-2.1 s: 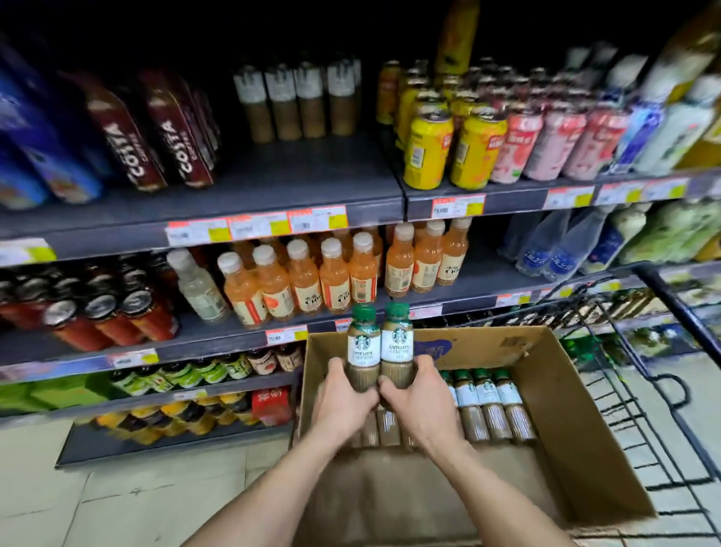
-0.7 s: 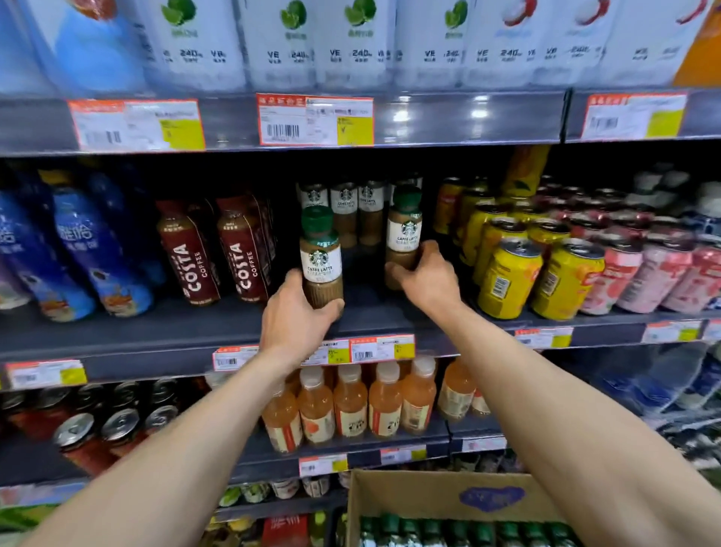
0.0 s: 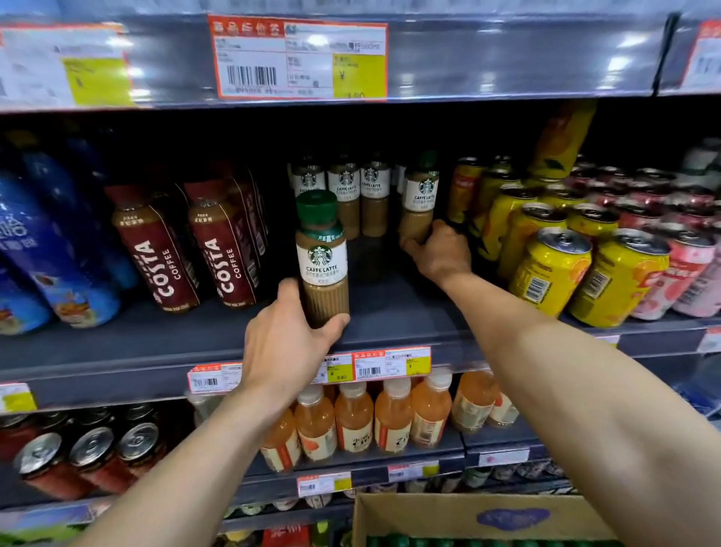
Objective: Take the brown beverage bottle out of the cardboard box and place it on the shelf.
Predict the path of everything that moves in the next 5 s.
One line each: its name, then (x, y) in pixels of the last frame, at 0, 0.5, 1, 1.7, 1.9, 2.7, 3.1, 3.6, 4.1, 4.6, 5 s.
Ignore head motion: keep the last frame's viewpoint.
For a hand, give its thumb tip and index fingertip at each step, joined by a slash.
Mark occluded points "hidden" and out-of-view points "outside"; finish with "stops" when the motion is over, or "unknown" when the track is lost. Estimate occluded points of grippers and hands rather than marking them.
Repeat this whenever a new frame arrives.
brown Starbucks latte bottle with green cap: (322, 259) (333, 245) (376, 203) (378, 200) (378, 201) stops
left hand: (345, 311)/(307, 296) (353, 299)/(314, 281) (390, 244)/(359, 235) (387, 239)/(361, 234) (388, 244)/(359, 238) (386, 420)/(369, 346) outside outside outside outside outside
right hand: (405, 239)/(427, 234) (400, 262)/(425, 253) (384, 370)/(399, 293) (383, 368)/(398, 292) (384, 368)/(399, 292) (408, 386)/(420, 312) outside/(531, 544) outside outside outside outside

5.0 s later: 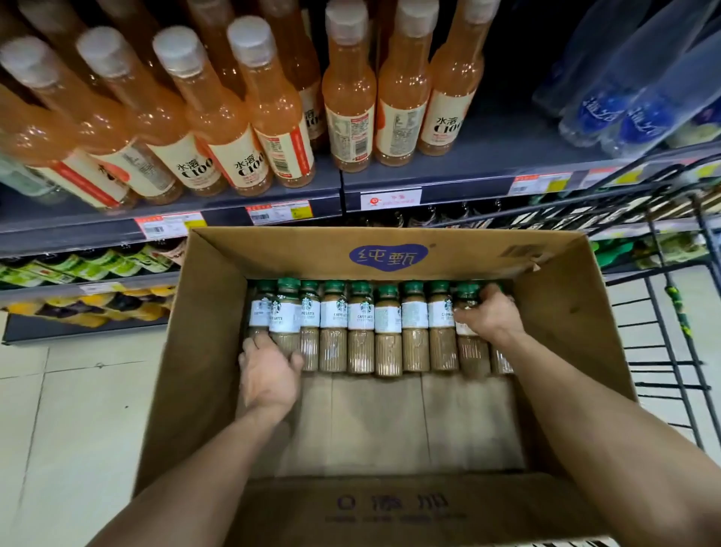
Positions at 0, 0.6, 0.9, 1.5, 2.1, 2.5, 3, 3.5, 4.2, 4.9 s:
brown Starbucks latte bottle with green cap: (286, 321) (291, 298) (197, 231) outside outside outside outside outside outside outside
brown Starbucks latte bottle with green cap: (470, 329) (414, 291) (299, 240) outside outside outside outside outside outside outside
left hand: (295, 356)/(265, 342) (295, 352)/(263, 317) (183, 312)/(144, 264) unknown
right hand: (449, 311)/(477, 298) (388, 288)/(422, 251) (232, 250)/(295, 178) unknown

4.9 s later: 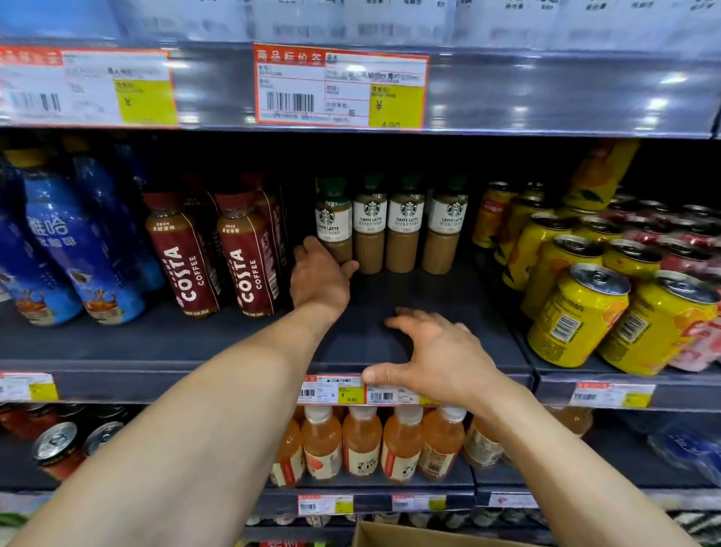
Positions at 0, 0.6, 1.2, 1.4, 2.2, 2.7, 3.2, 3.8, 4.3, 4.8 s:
brown Starbucks latte bottle with green cap: outside outside outside outside outside outside outside outside outside (357, 518)
left hand: (354, 261)/(317, 246) (353, 252)/(312, 235) (353, 286)/(327, 268) (374, 320)/(351, 308) outside outside outside outside outside outside
right hand: (361, 373)/(383, 313) (362, 372)/(382, 313) (363, 373)/(384, 316) (362, 376)/(387, 317) outside outside outside outside outside outside

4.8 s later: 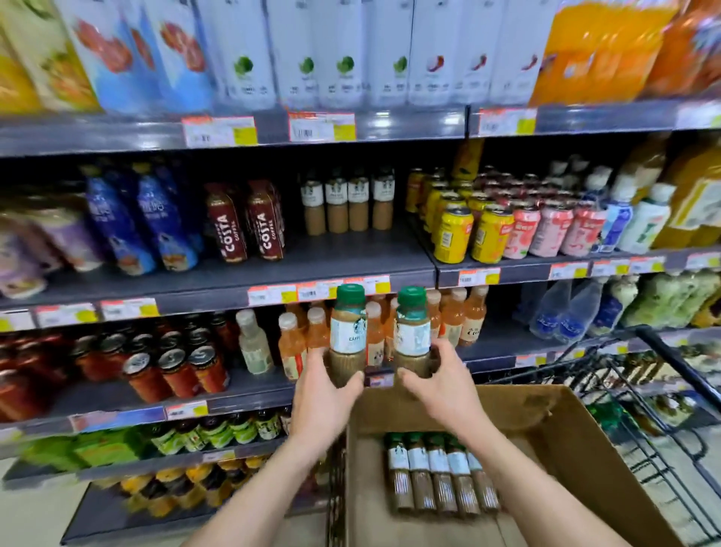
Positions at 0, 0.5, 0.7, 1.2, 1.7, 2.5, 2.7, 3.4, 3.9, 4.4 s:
brown Starbucks latte bottle with green cap: (347, 334) (330, 240) (330, 221) (328, 220) (330, 221) (333, 220) (335, 218) (360, 203) stops
brown Starbucks latte bottle with green cap: (412, 335) (407, 239) (396, 222) (392, 221) (390, 209) (386, 202) stops
left hand: (361, 371)/(331, 346) (343, 278)/(319, 256) (339, 258)/(318, 238) (339, 251)/(323, 239) (347, 256)/(320, 242) (346, 253)/(322, 243) (347, 252)/(323, 244) (370, 232)/(346, 229) (372, 232)/(348, 230) (376, 265)/(357, 263)
right hand: (397, 372)/(420, 343) (398, 268)/(409, 243) (392, 247)/(402, 224) (387, 243)/(394, 225) (378, 236)/(397, 223) (379, 234)/(398, 228) (362, 262)/(382, 252) (367, 291)/(377, 252) stops

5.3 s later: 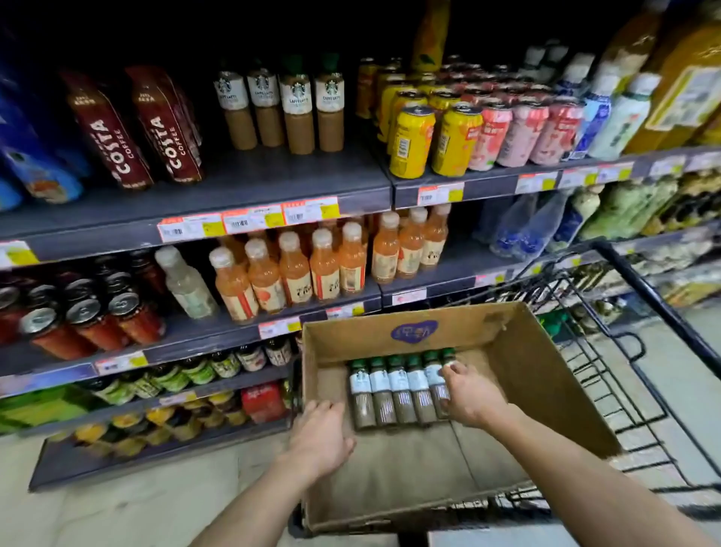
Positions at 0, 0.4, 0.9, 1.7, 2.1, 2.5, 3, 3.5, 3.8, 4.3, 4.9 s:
brown Starbucks latte bottle with green cap: (362, 394) (362, 394) (360, 387) (369, 373) (340, 319) (269, 273) (209, 170) (187, 136) (197, 140) stops
brown Starbucks latte bottle with green cap: (452, 363) (452, 363) (455, 366) (446, 354) (401, 323) (338, 286) (300, 162) (267, 123) (270, 124) (262, 113) (264, 107)
left hand: (354, 432)/(342, 405) (392, 413)/(378, 400) (379, 404)/(363, 412) (381, 400)/(360, 394) (356, 356)/(329, 337) (291, 318)/(251, 290) (238, 217)/(194, 194) (217, 173)/(181, 157) (224, 173)/(191, 162) stops
right hand: (438, 399)/(442, 373) (463, 412)/(467, 400) (451, 386)/(463, 386) (438, 386)/(446, 377) (388, 355)/(408, 337) (319, 323)/(354, 294) (287, 203)/(319, 175) (259, 156)/(288, 137) (262, 169)/(295, 156) (257, 157)/(287, 158) (257, 145)/(285, 152)

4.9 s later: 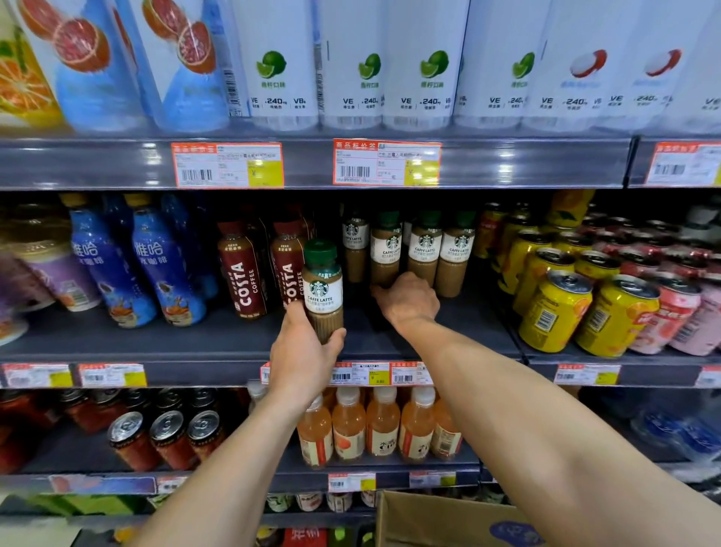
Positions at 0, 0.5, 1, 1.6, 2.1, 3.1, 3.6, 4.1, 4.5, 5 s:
brown Starbucks latte bottle with green cap: (323, 292) (326, 291) (351, 262) (351, 254) (353, 252) (354, 252) (354, 257) (354, 257) (354, 257) hidden
left hand: (341, 327)/(313, 314) (345, 326)/(314, 314) (369, 295)/(334, 286) (361, 286)/(337, 281) (366, 286)/(338, 280) (370, 289)/(339, 283) (394, 347)/(364, 332) outside/(412, 485) outside outside
right hand: (371, 285)/(395, 292) (370, 288)/(397, 292) (409, 314)/(429, 309) (438, 283)/(470, 264) (435, 280)/(467, 271) (433, 289)/(461, 280) (434, 331)/(451, 312) (500, 491)/(509, 447) outside outside

